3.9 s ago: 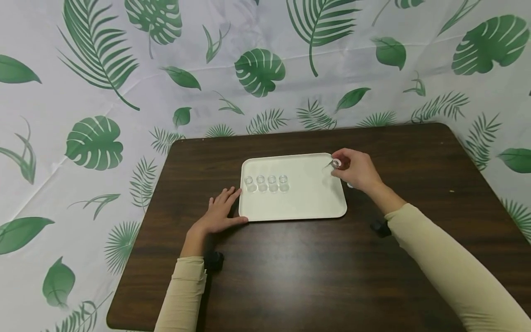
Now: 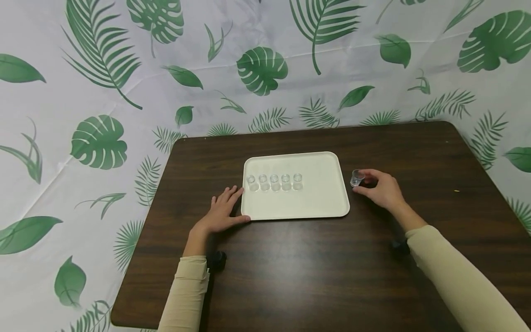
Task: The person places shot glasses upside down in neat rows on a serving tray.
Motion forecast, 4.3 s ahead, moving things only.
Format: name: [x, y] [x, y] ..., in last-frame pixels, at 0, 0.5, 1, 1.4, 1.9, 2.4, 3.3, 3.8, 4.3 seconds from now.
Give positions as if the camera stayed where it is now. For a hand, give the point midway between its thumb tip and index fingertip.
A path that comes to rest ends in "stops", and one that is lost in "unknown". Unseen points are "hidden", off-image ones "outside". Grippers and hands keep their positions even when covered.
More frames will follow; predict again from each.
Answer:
clear shot glass: [357, 178] [357, 178] [364, 173] [354, 169] [334, 181] [321, 180] [309, 181] stops
right hand: [359, 180] [359, 181] [366, 176] [360, 172] [336, 176] [321, 177] [310, 176] [309, 176] [322, 171]

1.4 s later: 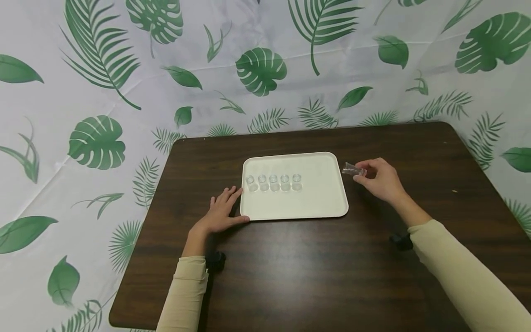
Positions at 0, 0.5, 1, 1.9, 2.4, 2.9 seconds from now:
clear shot glass: [353, 170] [333, 181] [320, 181] [308, 181] stops
right hand: [358, 172] [334, 176] [320, 177] [309, 177] [307, 176] [321, 171]

